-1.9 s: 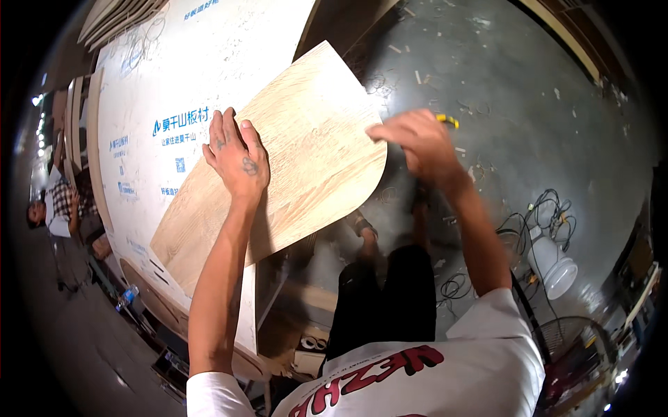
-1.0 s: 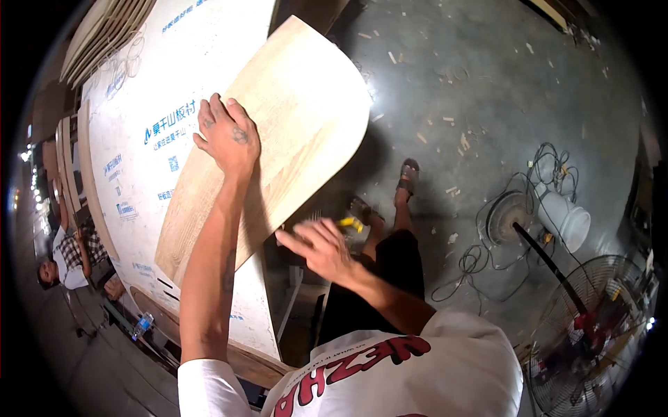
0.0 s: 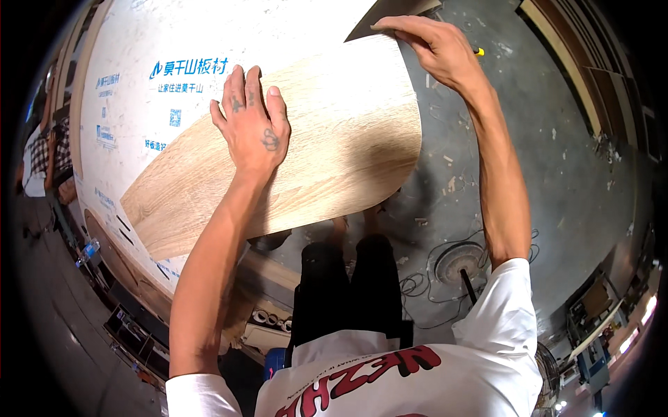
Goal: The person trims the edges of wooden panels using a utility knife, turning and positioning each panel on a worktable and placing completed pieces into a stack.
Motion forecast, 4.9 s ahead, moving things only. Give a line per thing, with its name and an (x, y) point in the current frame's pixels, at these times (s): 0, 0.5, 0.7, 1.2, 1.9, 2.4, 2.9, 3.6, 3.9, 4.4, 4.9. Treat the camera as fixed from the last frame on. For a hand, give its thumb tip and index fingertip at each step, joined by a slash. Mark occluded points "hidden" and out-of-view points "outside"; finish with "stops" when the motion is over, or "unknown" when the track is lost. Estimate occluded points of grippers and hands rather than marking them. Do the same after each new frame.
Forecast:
light wooden panel with one rounded corner: (277, 151) (277, 151) (281, 148) (274, 142) (263, 145) (264, 145) (239, 156) (226, 171) (225, 178) (225, 166) (218, 170)
yellow and black utility knife: (476, 51) (476, 51) (485, 64) (498, 95) (389, 244) (333, 248) (355, 314) (490, 259) (526, 226) (528, 163) (476, 144)
left hand: (275, 90)/(253, 70) (275, 90)/(253, 69) (275, 89)/(254, 68) (274, 88)/(254, 67) (272, 82)/(253, 63) (282, 80)/(262, 59) (326, 203)/(354, 185) (405, 122)/(395, 81) (405, 106)/(386, 68) (384, 210)/(358, 183) (286, 217)/(241, 214)
right hand: (407, 36)/(380, 23) (406, 35)/(384, 24) (420, 59)/(390, 51) (437, 79)/(411, 57) (358, 217)/(345, 201) (299, 227)/(288, 214) (378, 304)/(384, 295) (502, 231)/(499, 221) (531, 206)/(529, 205) (524, 134)/(522, 134) (454, 111)/(451, 107)

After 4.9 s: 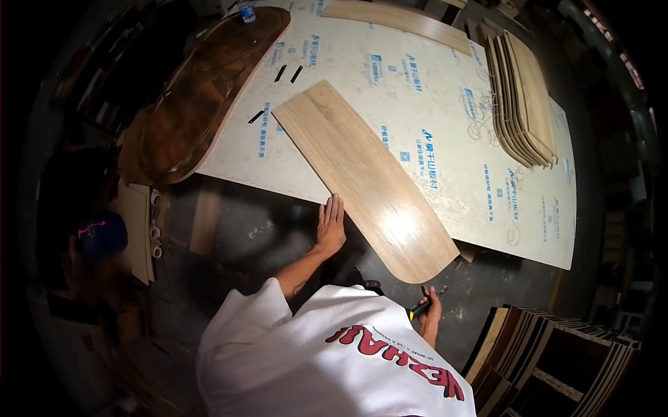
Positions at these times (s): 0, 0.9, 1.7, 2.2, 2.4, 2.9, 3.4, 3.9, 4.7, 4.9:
light wooden panel with one rounded corner: (365, 180) (370, 198) (355, 194) (348, 193) (349, 197) (346, 207) (347, 206) (346, 206) (345, 211) (346, 211)
yellow and black utility knife: (422, 306) (420, 324) (313, 328) (267, 297) (235, 288) (279, 280) (280, 285) (280, 288) (286, 288) (290, 289)
left hand: (339, 228)/(339, 199) (308, 139)/(308, 138) (353, 161)/(350, 140) (370, 215)/(387, 201) (376, 216)/(394, 202) (379, 216)/(398, 202) stops
right hand: (432, 288)/(430, 287) (429, 307)/(438, 299) (346, 322)/(338, 321) (282, 295)/(287, 295) (254, 292)/(258, 289) (272, 278)/(284, 288) (274, 279)/(284, 289) (273, 282)/(284, 292) (279, 283)/(290, 292) (283, 284)/(295, 293)

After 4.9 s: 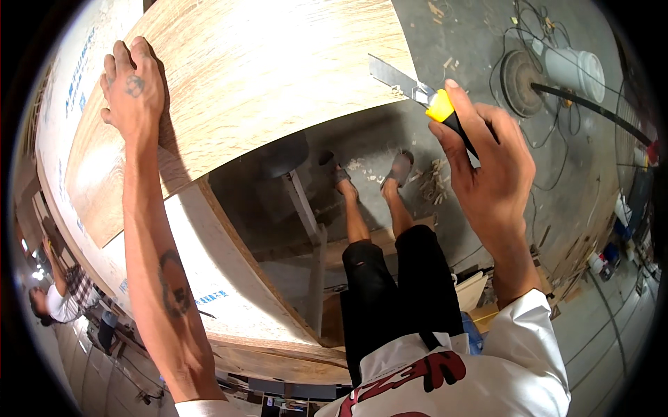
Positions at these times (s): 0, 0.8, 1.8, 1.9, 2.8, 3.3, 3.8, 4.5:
light wooden panel with one rounded corner: (207, 89) hidden (202, 89) (200, 89) (171, 84) (186, 95) (174, 100) (130, 118)
yellow and black utility knife: (440, 106) (428, 52) outside outside outside outside outside (150, 8)
right hand: (434, 130)/(446, 89) (430, 77)/(433, 36) outside outside outside outside outside (165, 1)/(140, 14)

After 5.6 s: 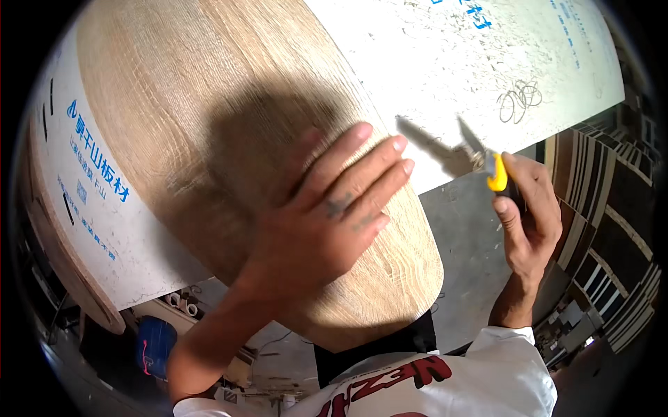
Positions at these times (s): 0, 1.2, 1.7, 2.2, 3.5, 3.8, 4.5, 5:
light wooden panel with one rounded corner: (250, 136) (270, 138) (266, 137) (263, 137) hidden hidden (246, 109) (237, 99)
yellow and black utility knife: (497, 172) (427, 153) (430, 165) (423, 150) (412, 114) (405, 104) (384, 60) (395, 96)
left hand: (377, 215)/(402, 170) outside unknown
right hand: (490, 200)/(503, 157) (438, 176)/(418, 142) (438, 183)/(419, 152) (430, 172)/(409, 137) (423, 140)/(401, 99) (410, 134)/(394, 90) (403, 92)/(375, 50) (403, 125)/(386, 78)

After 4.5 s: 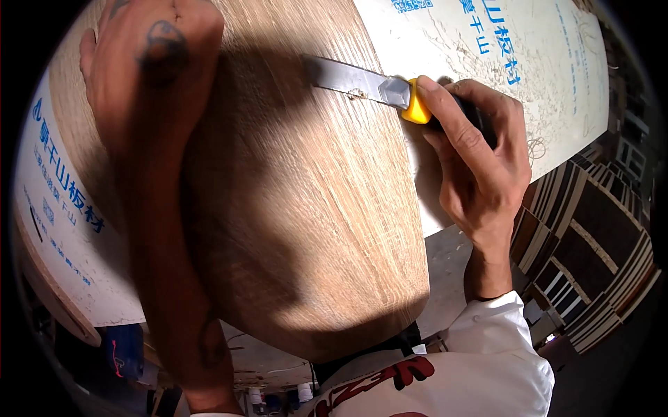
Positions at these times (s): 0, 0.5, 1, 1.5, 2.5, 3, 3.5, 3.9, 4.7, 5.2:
light wooden panel with one rounded corner: (245, 130) (236, 116) (225, 119) (225, 116) (219, 97) (205, 78) (190, 57) (177, 54) (162, 33) (148, 32)
yellow and black utility knife: (416, 101) (418, 141) (419, 143) (415, 137) (408, 103) (399, 59) (374, 3) outside hidden hidden
right hand: (424, 135)/(416, 94) (418, 168)/(419, 127) (426, 168)/(419, 127) (419, 163)/(418, 122) (410, 130)/(410, 85) (411, 90)/(395, 41) (402, 38)/outside outside unknown

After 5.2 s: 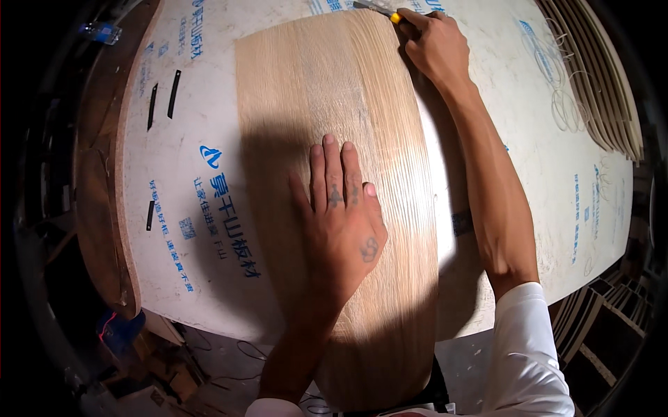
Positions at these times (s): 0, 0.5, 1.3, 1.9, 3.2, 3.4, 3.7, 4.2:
light wooden panel with one rounded corner: (339, 193) (348, 201) (379, 268) (423, 299) (394, 301) (382, 305) (368, 306) (356, 322)
yellow and black utility knife: (395, 17) (437, 54) (369, 379) (430, 361) (360, 386) (374, 376) (396, 357) (430, 370)
left hand: (366, 190)/(348, 150) (373, 190)/(355, 151) (401, 217)/(390, 171) (446, 280)/(470, 254) (460, 287)/(480, 251) (401, 296)/(418, 257) (279, 317)/(276, 280) (388, 314)/(412, 285)
right hand: (408, 25)/(403, 12) (443, 71)/(450, 59) (356, 374)/(357, 373) (455, 359)/(453, 355) (348, 366)/(352, 362) (322, 366)/(330, 360) (409, 357)/(425, 350) (414, 355)/(417, 349)

